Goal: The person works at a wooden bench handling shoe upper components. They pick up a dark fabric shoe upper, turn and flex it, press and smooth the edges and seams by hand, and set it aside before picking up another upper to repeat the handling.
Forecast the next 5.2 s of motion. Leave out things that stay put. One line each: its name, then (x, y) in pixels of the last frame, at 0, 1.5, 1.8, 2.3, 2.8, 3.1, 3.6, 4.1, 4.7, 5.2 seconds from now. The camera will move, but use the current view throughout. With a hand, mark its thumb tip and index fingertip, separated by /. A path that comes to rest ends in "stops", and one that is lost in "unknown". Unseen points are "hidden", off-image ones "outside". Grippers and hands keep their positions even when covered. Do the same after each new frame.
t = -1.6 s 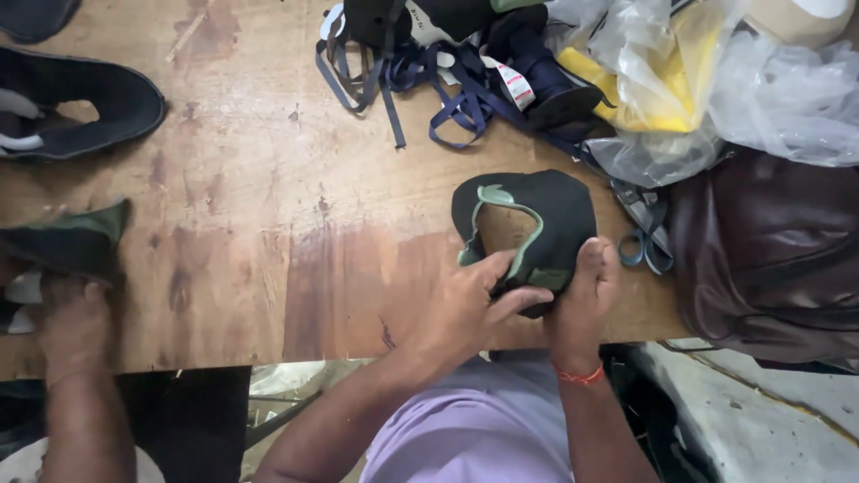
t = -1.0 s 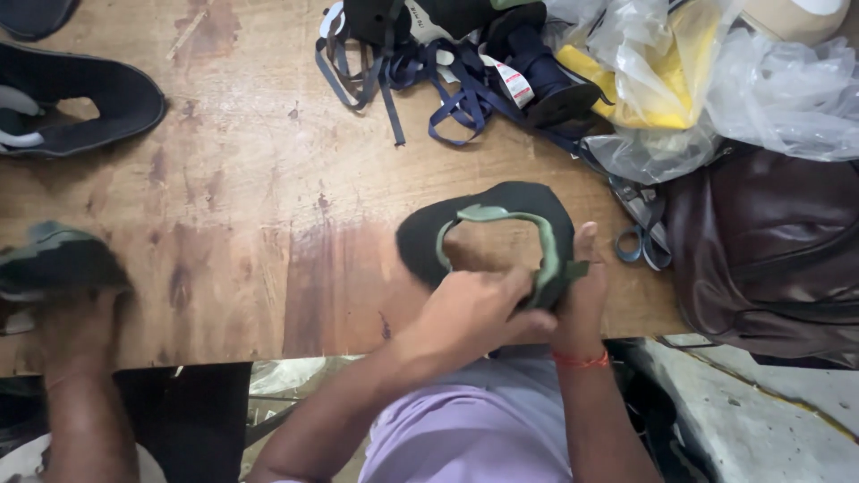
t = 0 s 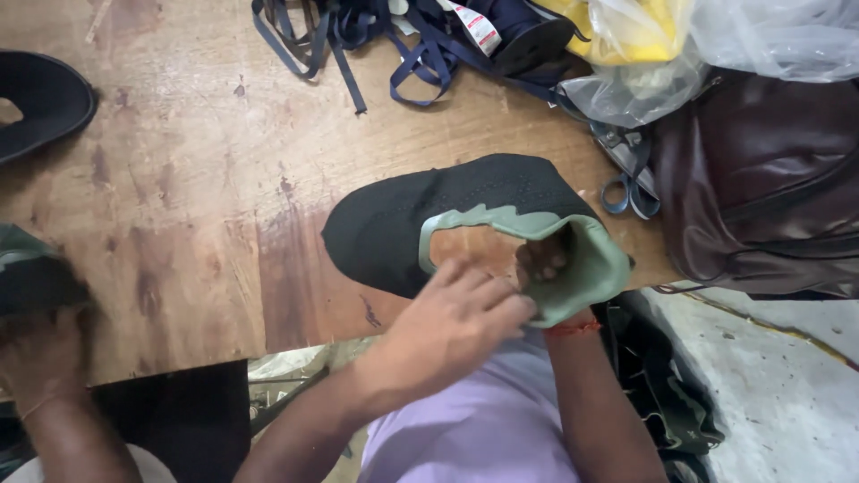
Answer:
black shoe upper with green lining: hidden outside (393, 112) (453, 205) (479, 249) (506, 255) (485, 175) (484, 147) (497, 139) (503, 153)
left hand: (517, 334)/(527, 311) outside (411, 189)/(395, 152) (437, 263)/(435, 242) (447, 321)/(426, 314) (452, 323)/(487, 261) (432, 213)/(457, 188) (491, 216)/(478, 164) (475, 186)/(481, 172) (484, 182)/(482, 181)
right hand: (488, 249)/(479, 263) (523, 260)/(528, 256) (537, 250)/(539, 242) (503, 276)/(502, 272) (543, 259)/(539, 259) (677, 241)/(562, 238) (587, 252)/(598, 241) (519, 176)/(515, 158) (504, 178)/(515, 179) (507, 192)/(520, 190)

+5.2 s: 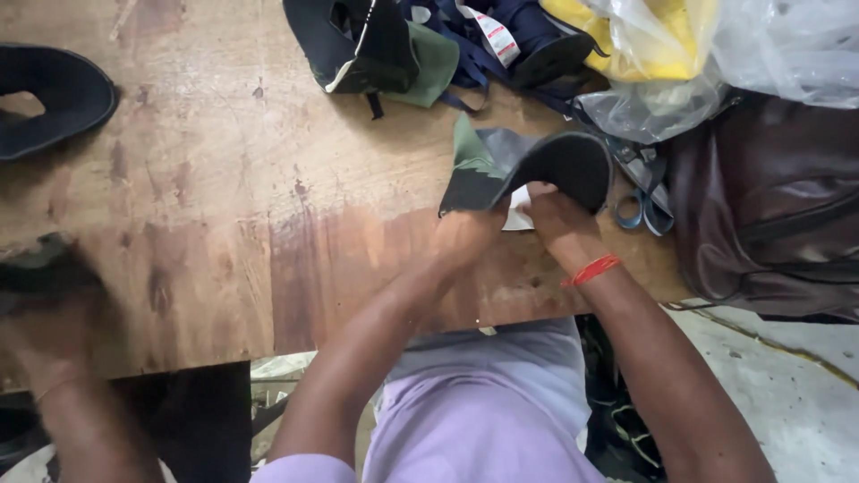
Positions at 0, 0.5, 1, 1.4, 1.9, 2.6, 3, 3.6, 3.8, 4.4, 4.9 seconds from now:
black shoe upper with green lining: (523, 168) (528, 166) (548, 129) (528, 137) (530, 197) (540, 207) (554, 212) (524, 193) (510, 179) (525, 177) (509, 208)
left hand: (502, 196)/(499, 195) (520, 230)/(514, 192) (525, 215)/(518, 179) (525, 224)/(523, 203) (537, 229)/(538, 200) (534, 244)/(534, 224) (545, 249)/(555, 235) (479, 239)/(501, 225) (491, 233)/(508, 215) (511, 220)/(515, 206) (499, 235)/(505, 223)
right hand: (525, 206)/(537, 205) (527, 203)/(526, 202) (519, 170)/(525, 155) (511, 180)/(513, 189) (532, 200)/(535, 194) (526, 211)/(528, 198) (527, 246)/(519, 227) (531, 243)/(533, 199) (526, 233)/(521, 211) (531, 224)/(529, 213) (522, 239)/(515, 215)

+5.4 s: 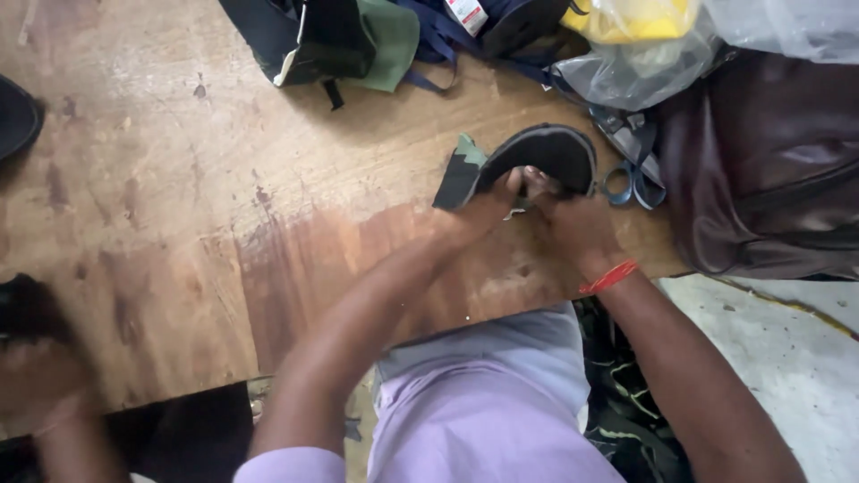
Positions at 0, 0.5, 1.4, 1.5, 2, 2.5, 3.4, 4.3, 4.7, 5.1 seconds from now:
black shoe upper with green lining: (517, 161) (519, 199) (524, 169) (526, 153) (454, 150) (450, 171) (476, 144) (490, 151) (479, 155) (470, 163)
left hand: (514, 181)/(507, 178) (494, 185)/(521, 168) (482, 228)/(481, 222) (480, 212)/(480, 205) (460, 166)/(461, 151) (441, 194)/(446, 173) (490, 161)/(492, 139) (498, 154)/(499, 123) (486, 147)/(484, 123) (472, 188)/(486, 150)
right hand: (538, 199)/(525, 173) (529, 246)/(506, 195) (538, 193)/(531, 171) (534, 181)/(534, 166) (478, 205)/(483, 172) (497, 171)/(489, 152) (527, 164)/(521, 145) (523, 176)/(515, 145) (523, 174)/(519, 157) (506, 203)/(506, 195)

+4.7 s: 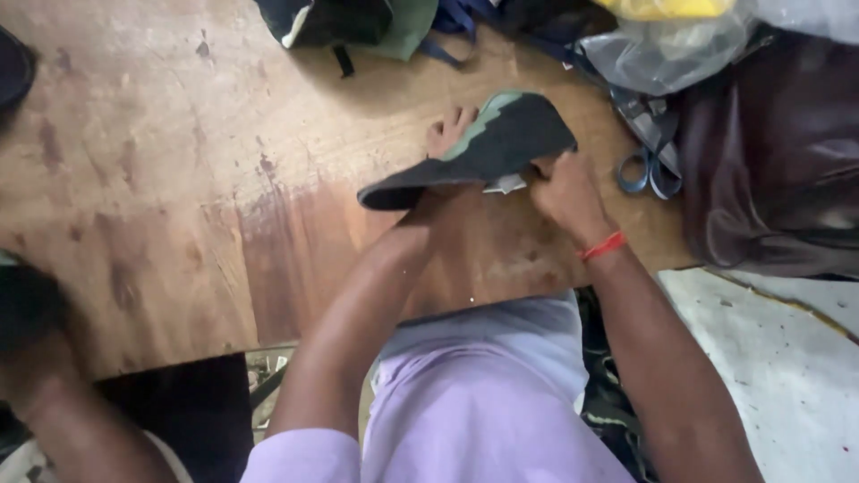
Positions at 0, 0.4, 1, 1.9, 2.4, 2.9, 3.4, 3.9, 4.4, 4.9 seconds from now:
black shoe upper with green lining: (486, 152) (477, 159) (463, 175) (478, 158) (471, 165) (458, 157) (525, 152) (554, 148) (526, 151) (532, 154)
left hand: (493, 144)/(492, 121) (477, 184)/(493, 147) (456, 187)/(461, 164) (454, 189)/(456, 154) (478, 226)/(477, 215) (494, 224)/(509, 196) (512, 171)/(487, 107) (485, 150)/(495, 137) (491, 176)/(500, 140) (472, 187)/(470, 167)
right hand: (528, 172)/(525, 155) (510, 201)/(511, 193) (473, 255)/(480, 198) (491, 198)/(492, 186) (467, 195)/(465, 177) (496, 159)/(505, 117) (492, 238)/(486, 250) (524, 152)/(522, 131) (527, 168)/(511, 142) (521, 171)/(508, 151)

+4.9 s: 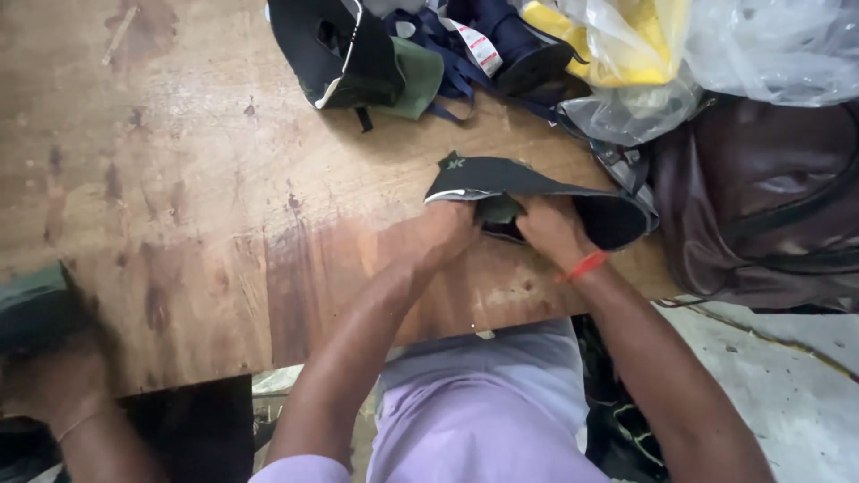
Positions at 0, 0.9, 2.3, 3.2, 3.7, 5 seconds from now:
black shoe upper with green lining: (530, 192) (535, 189) (531, 198) (532, 211) (521, 212) (532, 205)
left hand: (476, 221)/(474, 204) (475, 222)/(478, 210) (473, 247)/(492, 219) (479, 268)/(497, 243) (513, 281)/(508, 229) (472, 216)/(485, 159)
right hand: (521, 207)/(509, 189) (525, 196)/(522, 183) (530, 215)/(521, 198) (546, 242)/(530, 217) (534, 286)/(510, 273) (465, 278)/(459, 246)

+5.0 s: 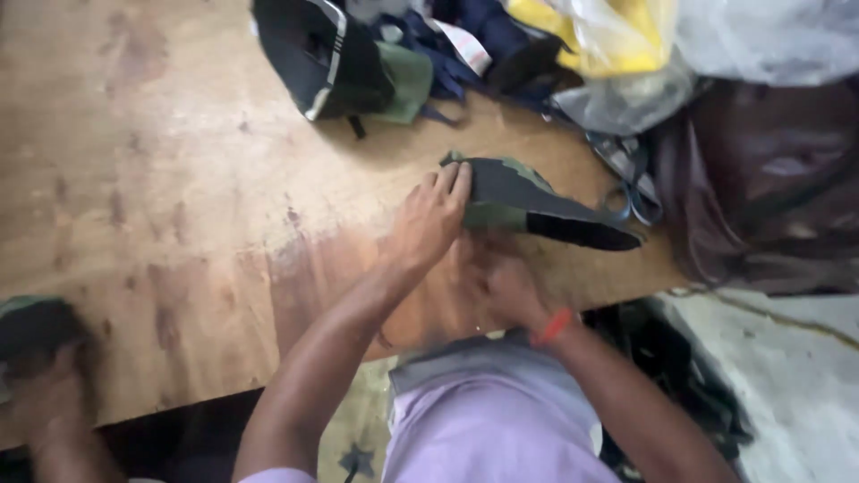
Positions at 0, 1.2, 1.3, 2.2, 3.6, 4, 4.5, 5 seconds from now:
black shoe upper with green lining: (333, 64) (477, 243) (498, 237) (495, 152) (494, 147) (522, 121) (517, 151) (499, 181)
left hand: (463, 216)/(472, 156) (405, 239)/(418, 215) (419, 277)/(442, 226) (465, 208)/(479, 164) (498, 212)/(497, 172) (503, 210)/(499, 174) (513, 203)/(507, 171) (498, 230)/(490, 211)
right hand: (461, 278)/(452, 245) (526, 282)/(540, 207) (533, 309)/(531, 223) (518, 189)/(508, 162) (489, 182)/(501, 170) (505, 160)/(506, 155) (504, 178)/(495, 182) (501, 194)/(493, 176)

